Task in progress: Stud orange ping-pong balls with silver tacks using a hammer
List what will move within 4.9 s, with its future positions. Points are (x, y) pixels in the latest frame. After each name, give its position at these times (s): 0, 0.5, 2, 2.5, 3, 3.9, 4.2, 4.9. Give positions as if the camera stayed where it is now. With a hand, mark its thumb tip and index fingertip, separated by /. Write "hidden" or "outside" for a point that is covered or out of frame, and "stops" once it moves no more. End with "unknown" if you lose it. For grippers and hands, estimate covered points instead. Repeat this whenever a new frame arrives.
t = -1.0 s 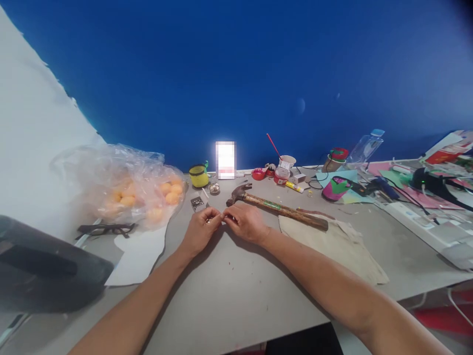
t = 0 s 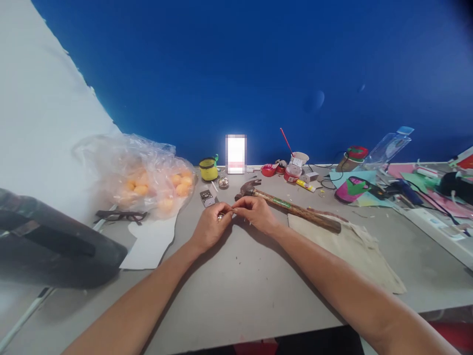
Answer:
orange ping-pong ball studded with tacks: (221, 215) (221, 214) (230, 208) (231, 209) (231, 210) (229, 210) (231, 209) (231, 206)
left hand: (232, 212)/(232, 217) (223, 202)/(230, 206) (238, 213)/(235, 201) (238, 213)/(237, 203) (239, 215)/(238, 203) (234, 214)/(236, 206) (228, 209)/(236, 206) (227, 207)/(235, 204)
right hand: (232, 211)/(232, 212) (235, 206)/(238, 209) (238, 206)/(241, 205) (237, 208)/(239, 208) stops

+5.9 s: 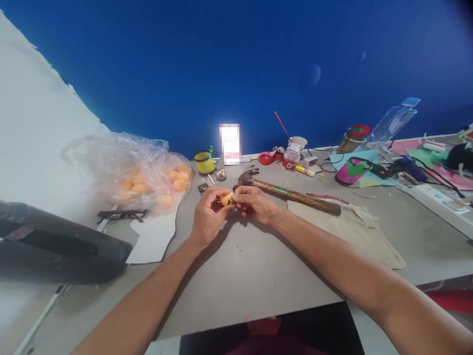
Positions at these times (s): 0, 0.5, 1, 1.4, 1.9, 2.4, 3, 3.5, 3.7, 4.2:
left hand: (234, 203)/(230, 196) (236, 206)/(232, 197) (230, 204)/(233, 197) (221, 194)/(230, 196) (238, 205)/(233, 197) (237, 205)/(235, 195) (238, 205)/(235, 194) (240, 207)/(240, 197) (236, 202)/(233, 190) (237, 206)/(236, 195)

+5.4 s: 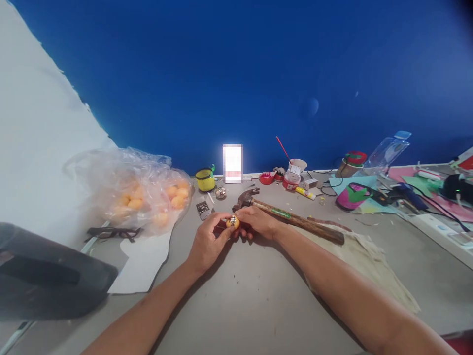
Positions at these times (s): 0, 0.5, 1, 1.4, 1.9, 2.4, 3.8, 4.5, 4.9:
orange ping-pong ball studded with tacks: (233, 223) (230, 225) (222, 219) (220, 221) (219, 220) (219, 221) (225, 222) (228, 227) (228, 227)
wooden-handled claw hammer: (289, 217) (289, 217) (289, 216) (288, 216) (274, 206) (272, 205) (293, 212) stops
left hand: (234, 225)/(233, 219) (236, 229)/(233, 219) (228, 228)/(228, 214) (227, 228)/(224, 216) (225, 226)/(224, 216) (227, 226)/(225, 217) (228, 228)/(231, 215) (232, 234)/(236, 221) (232, 234)/(236, 220)
right hand: (231, 212)/(234, 227) (228, 217)/(234, 229) (255, 205)/(260, 201) (256, 206)/(260, 203) (247, 201)/(249, 195) (245, 203)/(249, 207) (260, 201)/(261, 195) (260, 202)/(261, 200) (260, 203)/(260, 200)

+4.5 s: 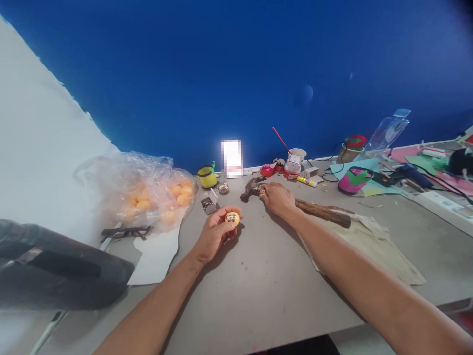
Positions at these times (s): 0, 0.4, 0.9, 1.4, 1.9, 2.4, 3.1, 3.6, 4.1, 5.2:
orange ping-pong ball studded with tacks: (232, 219) (232, 219) (233, 220) (235, 221) (237, 219) (235, 218) (234, 222) (237, 230) stops
left hand: (236, 225)/(239, 213) (237, 225)/(239, 212) (240, 222)/(242, 216) (243, 228)/(241, 217) (245, 226)/(244, 214) (241, 226)/(242, 209) (238, 226)/(243, 216) (241, 235)/(244, 228) (242, 239)/(248, 234) (242, 236)/(240, 234)
right hand: (262, 194)/(263, 192) (262, 195)/(262, 193) (262, 195)/(263, 193) (262, 195)/(264, 194) (262, 197)/(264, 193) (262, 197)/(264, 193) (262, 197)/(264, 193) (262, 198)/(264, 193) (219, 191)/(221, 195) (208, 198)/(205, 198)

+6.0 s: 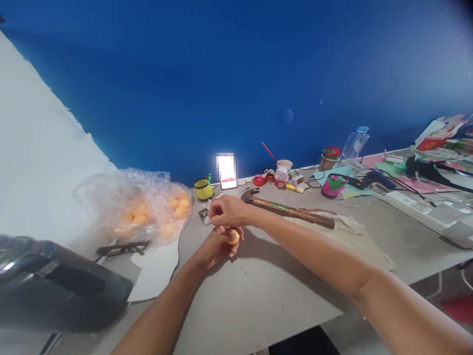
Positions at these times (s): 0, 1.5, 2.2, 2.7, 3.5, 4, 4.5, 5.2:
orange ping-pong ball studded with tacks: (233, 237) (228, 234) hidden hidden (227, 223) stops
silver tack: hidden (231, 227) hidden hidden (249, 200) (243, 205) (237, 211) (235, 214)
left hand: (239, 237)/(240, 237) (238, 225)/(234, 230) (235, 231)/(232, 234) (237, 229)/(232, 235) (237, 225)/(232, 217) (239, 231)/(235, 218) (237, 226)/(236, 219) (236, 227)/(233, 217)
right hand: (216, 221)/(214, 223) (230, 228)/(229, 226) (230, 232)/(228, 231) (230, 231)/(229, 231) (249, 199)/(251, 202) (202, 181)/(208, 183) (237, 209)/(241, 211) (236, 213)/(237, 215)

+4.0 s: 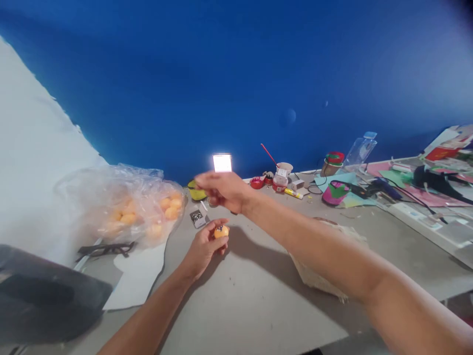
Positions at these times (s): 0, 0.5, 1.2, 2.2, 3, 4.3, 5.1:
silver tack: (237, 211) (230, 217) (227, 221) (226, 228) stops
right hand: (192, 185)/(198, 187) (230, 216)/(235, 217) (228, 220)/(230, 222) (226, 230)/(228, 230) (226, 232)/(228, 232) (227, 234)/(228, 234) (228, 229)/(230, 230)

